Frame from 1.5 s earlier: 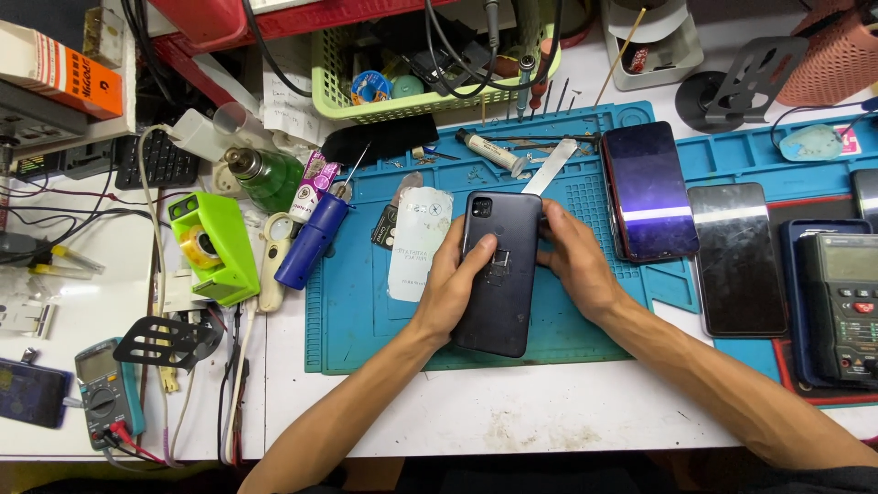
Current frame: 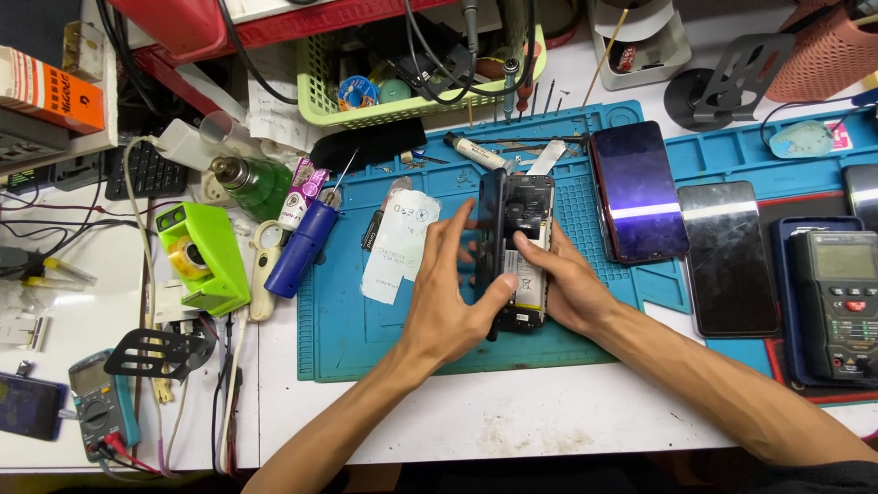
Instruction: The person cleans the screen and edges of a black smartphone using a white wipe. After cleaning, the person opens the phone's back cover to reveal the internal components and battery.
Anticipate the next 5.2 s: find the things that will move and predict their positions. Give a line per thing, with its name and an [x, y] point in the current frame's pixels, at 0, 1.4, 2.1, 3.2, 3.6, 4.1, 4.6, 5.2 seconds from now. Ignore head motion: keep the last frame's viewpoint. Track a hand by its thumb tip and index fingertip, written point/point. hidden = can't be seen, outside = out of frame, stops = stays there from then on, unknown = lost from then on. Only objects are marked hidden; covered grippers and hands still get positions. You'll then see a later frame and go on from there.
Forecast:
black phone back cover: [490, 250] [449, 253] [447, 265] stops
left hand: [516, 282]/[470, 202] [435, 220]/[429, 185] [480, 206]/[487, 205] [472, 219]/[490, 212] [480, 222]/[493, 212] [479, 221]/[492, 214] [467, 215]/[492, 204] [473, 222]/[490, 208]
right hand: [517, 234]/[506, 204] [507, 253]/[497, 224] [509, 250]/[499, 220] [510, 252]/[497, 221] [510, 253]/[496, 222] stops

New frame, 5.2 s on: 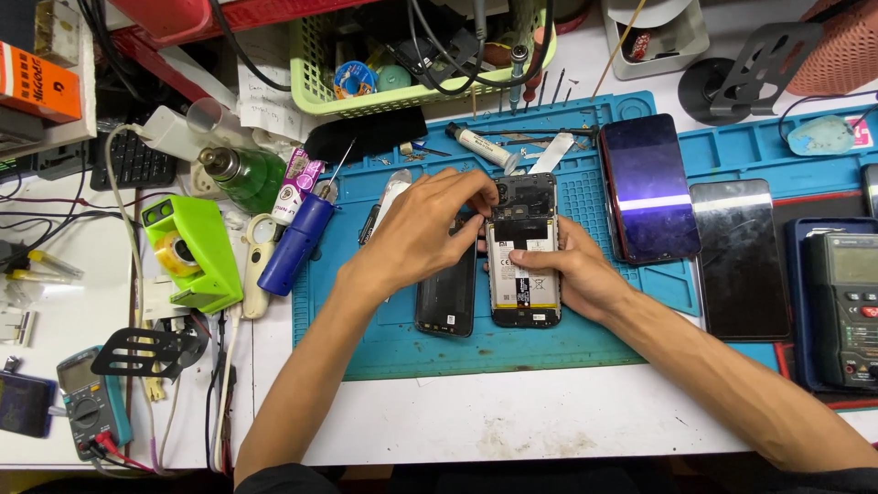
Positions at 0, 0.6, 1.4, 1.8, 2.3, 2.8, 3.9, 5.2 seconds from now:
left hand: [477, 221]/[495, 207] [480, 221]/[496, 202] [479, 226]/[493, 202] [481, 225]/[495, 202] [483, 226]/[486, 200] [484, 231]/[485, 202] [475, 231]/[480, 203] [470, 245]/[489, 222]
right hand: [513, 258]/[499, 227] [511, 259]/[500, 231] [510, 259]/[498, 233] [508, 259]/[498, 232] [516, 255]/[505, 228] [510, 259]/[497, 231] [507, 265]/[491, 234] [510, 266]/[505, 245]

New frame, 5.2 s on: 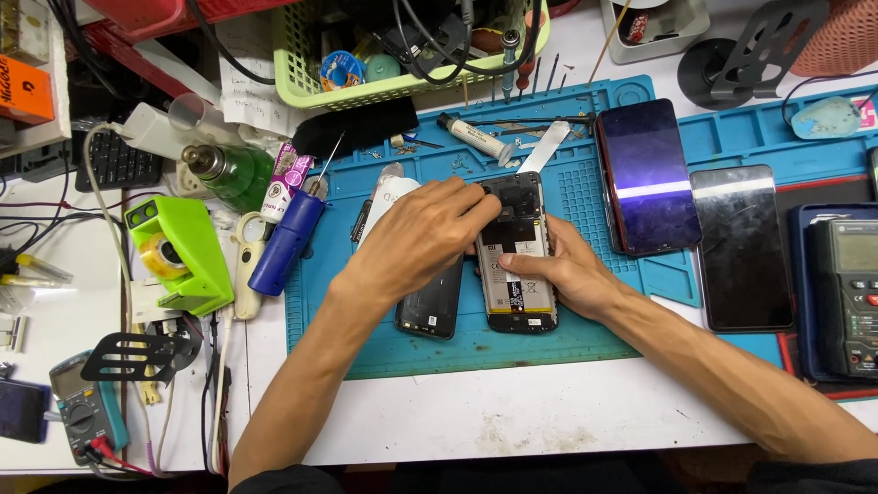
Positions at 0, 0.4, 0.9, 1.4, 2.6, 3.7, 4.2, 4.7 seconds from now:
black phone back cover: [432, 277] [431, 276] [431, 277] [430, 278] [434, 270] [458, 289] stops
left hand: [464, 239]/[483, 215] [458, 239]/[482, 213] [451, 236]/[482, 213] [459, 231]/[484, 212] [446, 208]/[464, 203] [477, 216]/[484, 193] [474, 221]/[482, 180] [459, 228]/[464, 196]

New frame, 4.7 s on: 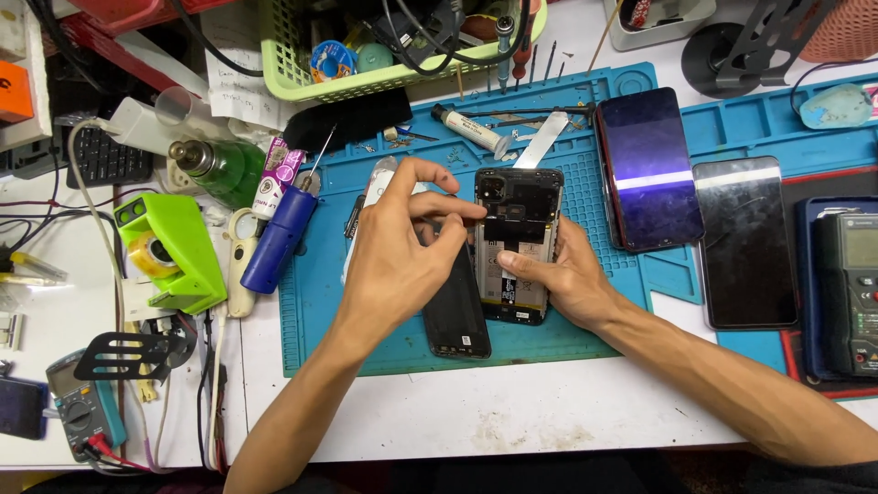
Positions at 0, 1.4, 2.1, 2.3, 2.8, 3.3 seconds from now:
black smartphone body: [517, 246] [513, 251] [519, 271] [520, 282] [511, 269] [510, 261]
left hand: [450, 226]/[455, 193] [427, 188]/[442, 170] [437, 217]/[446, 217] [440, 223]/[446, 223] [456, 159]/[466, 148] [468, 98]/[472, 86]
right hand: [496, 256]/[499, 226] [498, 254]/[488, 221] [508, 260]/[498, 239] [508, 270]/[501, 249] [502, 265]/[493, 236] [503, 260]/[491, 226]

